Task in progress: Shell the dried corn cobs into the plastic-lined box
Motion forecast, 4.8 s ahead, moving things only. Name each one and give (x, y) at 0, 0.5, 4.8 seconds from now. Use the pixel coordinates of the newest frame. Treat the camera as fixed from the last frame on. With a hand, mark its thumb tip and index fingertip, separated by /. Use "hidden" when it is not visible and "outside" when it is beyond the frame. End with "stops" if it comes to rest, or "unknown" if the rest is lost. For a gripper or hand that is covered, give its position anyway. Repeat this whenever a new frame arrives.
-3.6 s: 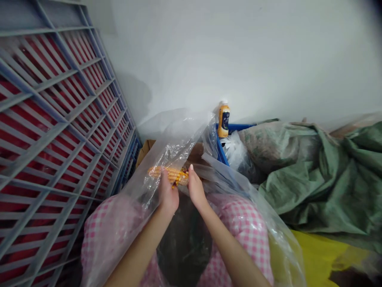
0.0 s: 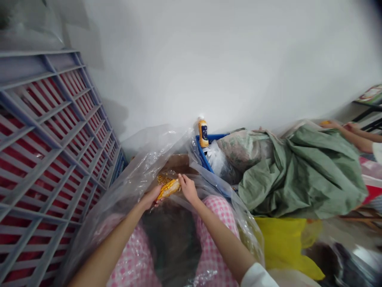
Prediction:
dried yellow corn cob: (169, 189) (169, 188) (175, 183)
left hand: (165, 183)/(168, 195) (166, 188)/(169, 193) (172, 187)/(173, 191)

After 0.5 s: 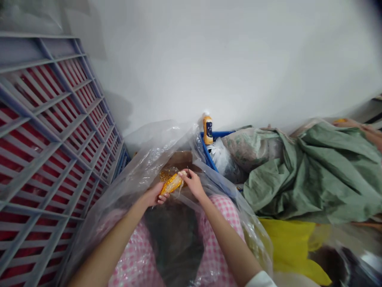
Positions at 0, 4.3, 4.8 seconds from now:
dried yellow corn cob: (171, 185) (178, 181) (178, 180)
right hand: (179, 173)/(180, 174) (184, 170)/(176, 179) (185, 171)/(179, 183)

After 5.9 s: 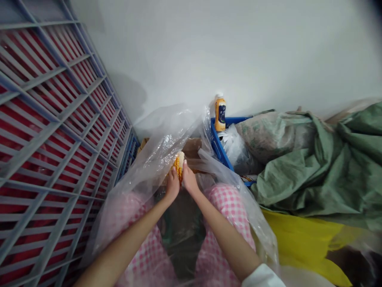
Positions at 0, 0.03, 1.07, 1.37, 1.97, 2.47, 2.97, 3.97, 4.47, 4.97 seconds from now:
left hand: (173, 169)/(177, 169) (173, 169)/(177, 168) (171, 166)/(176, 164) (179, 170)/(181, 172) (177, 170)/(180, 173) (179, 172)/(179, 172) (175, 168)/(177, 168) (182, 173)/(182, 171) (179, 169)/(184, 172) (179, 166)/(182, 168)
right hand: (184, 162)/(178, 172) (182, 163)/(177, 172) (189, 162)/(180, 174) (191, 157)/(187, 163) (193, 159)/(186, 165) (183, 163)/(181, 171) unknown

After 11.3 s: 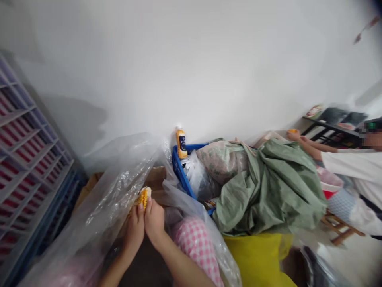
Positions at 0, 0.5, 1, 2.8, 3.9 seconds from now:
dried yellow corn cob: (143, 203) (141, 207) (142, 200) (133, 209) (132, 205)
left hand: (141, 205)/(144, 207) (132, 204)/(139, 200) (136, 206)/(139, 201) (123, 203)/(141, 211) (122, 200)/(139, 206)
right hand: (151, 200)/(143, 208) (155, 193)/(143, 206) (141, 206)/(140, 215) (150, 199)/(137, 215) (148, 201)/(144, 207)

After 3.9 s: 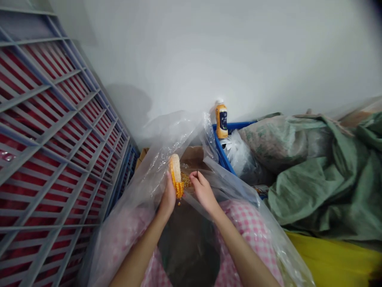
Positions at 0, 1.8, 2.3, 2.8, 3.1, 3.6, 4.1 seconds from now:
dried yellow corn cob: (176, 176) (175, 171) (167, 177) (168, 182) (168, 185) (164, 185) (164, 185)
small thin metal pick: (198, 174) (185, 189) (189, 190) (187, 194) (187, 198) (185, 198) (183, 198)
left hand: (167, 170)/(181, 178) (177, 173)/(174, 169) (167, 166)/(163, 167) unknown
right hand: (191, 174)/(187, 179) (185, 189)/(186, 193) (187, 189)/(186, 192) (183, 194)/(183, 205) (184, 199)/(182, 210) (181, 197)/(178, 206) (181, 196)/(178, 207)

